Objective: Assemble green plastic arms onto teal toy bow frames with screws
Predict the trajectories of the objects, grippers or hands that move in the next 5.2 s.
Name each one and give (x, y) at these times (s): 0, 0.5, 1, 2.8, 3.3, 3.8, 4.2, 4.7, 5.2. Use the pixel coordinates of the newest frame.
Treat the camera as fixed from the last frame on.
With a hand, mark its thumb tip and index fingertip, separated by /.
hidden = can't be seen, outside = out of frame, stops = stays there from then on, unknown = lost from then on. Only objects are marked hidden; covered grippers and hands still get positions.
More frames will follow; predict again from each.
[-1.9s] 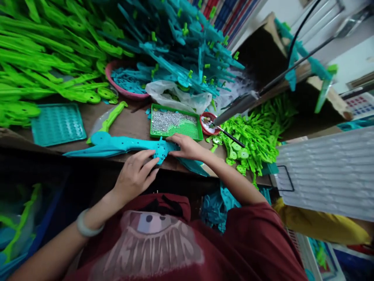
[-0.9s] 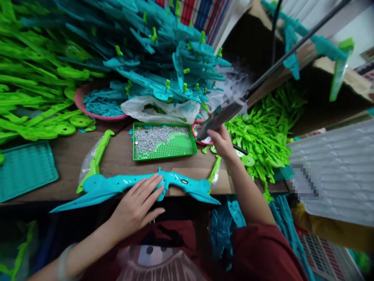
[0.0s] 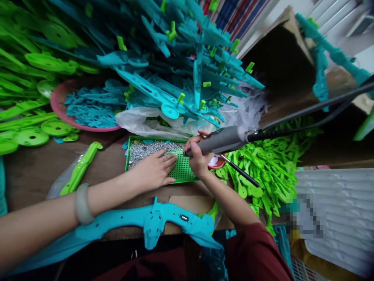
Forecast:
gray electric screwdriver: (219, 141) (211, 141) (206, 213) (203, 148) outside outside (253, 165) (206, 141) hidden
left hand: (176, 178)/(177, 165) (150, 251)/(164, 225) (145, 252)/(160, 233) (144, 240)/(158, 224) (146, 240)/(157, 225) (145, 249)/(156, 232) (144, 152)/(150, 154) (140, 147)/(145, 147) (176, 194)/(178, 194)
right hand: (190, 142)/(199, 132) (185, 143)/(192, 137) (159, 221)/(166, 187) (178, 148)/(189, 137) (154, 272)/(164, 245) outside/(157, 254) (217, 169)/(222, 156) (179, 146)/(184, 135) unknown

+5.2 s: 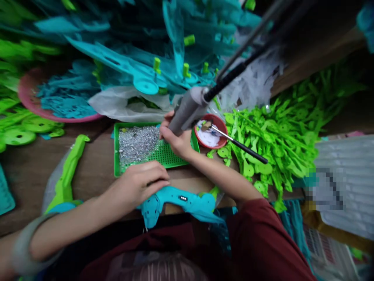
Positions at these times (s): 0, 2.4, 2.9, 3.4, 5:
teal toy bow frame with green arms: (153, 205) (154, 204) (155, 204) (158, 202) (158, 212)
gray electric screwdriver: hidden (250, 218) (231, 227) (244, 127) (239, 125)
left hand: (166, 179)/(169, 179) (183, 224)/(185, 209) (182, 226)/(188, 215) (195, 226)/(202, 212) (207, 225)/(212, 218)

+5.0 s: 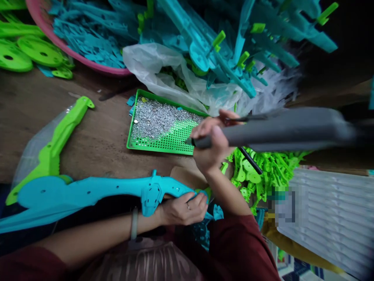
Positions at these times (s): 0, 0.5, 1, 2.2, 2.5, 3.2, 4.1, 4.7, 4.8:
teal toy bow frame with green arms: (152, 192) (151, 191) (151, 190) (171, 218) (162, 214) (137, 198) (127, 182) stops
gray electric screwdriver: (275, 131) (241, 221) hidden (261, 129) stops
right hand: (189, 143)/(200, 122) (178, 203)/(177, 182) unknown

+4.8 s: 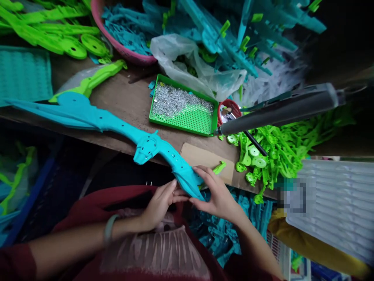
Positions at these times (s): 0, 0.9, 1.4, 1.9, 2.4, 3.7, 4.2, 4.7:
teal toy bow frame with green arms: (147, 145) (148, 146) (146, 147) (135, 144) (166, 150) (144, 142) (142, 139) (146, 148)
gray electric screwdriver: (280, 111) (280, 111) (280, 111) (280, 111) (280, 111) (280, 111) (308, 96) (242, 61)
left hand: (178, 180)/(188, 180) (185, 182)/(188, 177) (185, 183)/(189, 178) (179, 184)/(179, 181) (175, 188)/(174, 178) (192, 187)/(186, 185) (203, 183)/(197, 191) (206, 173)/(203, 186)
right hand: (190, 199)/(192, 168) (192, 195)/(191, 167) (185, 198)/(187, 167) (195, 188)/(193, 171) (193, 225)/(198, 203) (187, 191)/(194, 177) (259, 123)/(257, 105) (209, 80)/(218, 79)

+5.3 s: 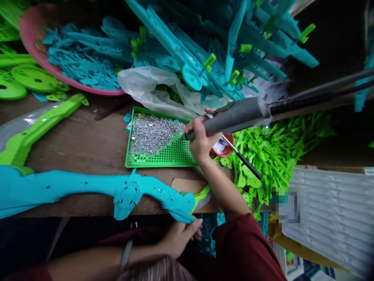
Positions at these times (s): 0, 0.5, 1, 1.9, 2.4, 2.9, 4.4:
teal toy bow frame with green arms: (127, 194) (125, 196) (123, 199) (137, 199) (138, 201) (134, 191) (151, 213)
gray electric screwdriver: (231, 119) (247, 138) (267, 162) (301, 261) (274, 269) (234, 126) (369, 246)

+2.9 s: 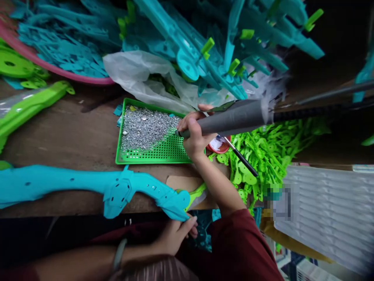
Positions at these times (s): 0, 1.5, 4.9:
teal toy bow frame with green arms: (119, 190) (137, 215) (155, 206)
gray electric screwdriver: (231, 120) (326, 207) (224, 113)
left hand: (196, 216)/(195, 225) (207, 244)/(201, 252) (40, 239)/(59, 224)
right hand: (189, 116)/(199, 107) (230, 188)/(239, 168) (190, 110)/(199, 106)

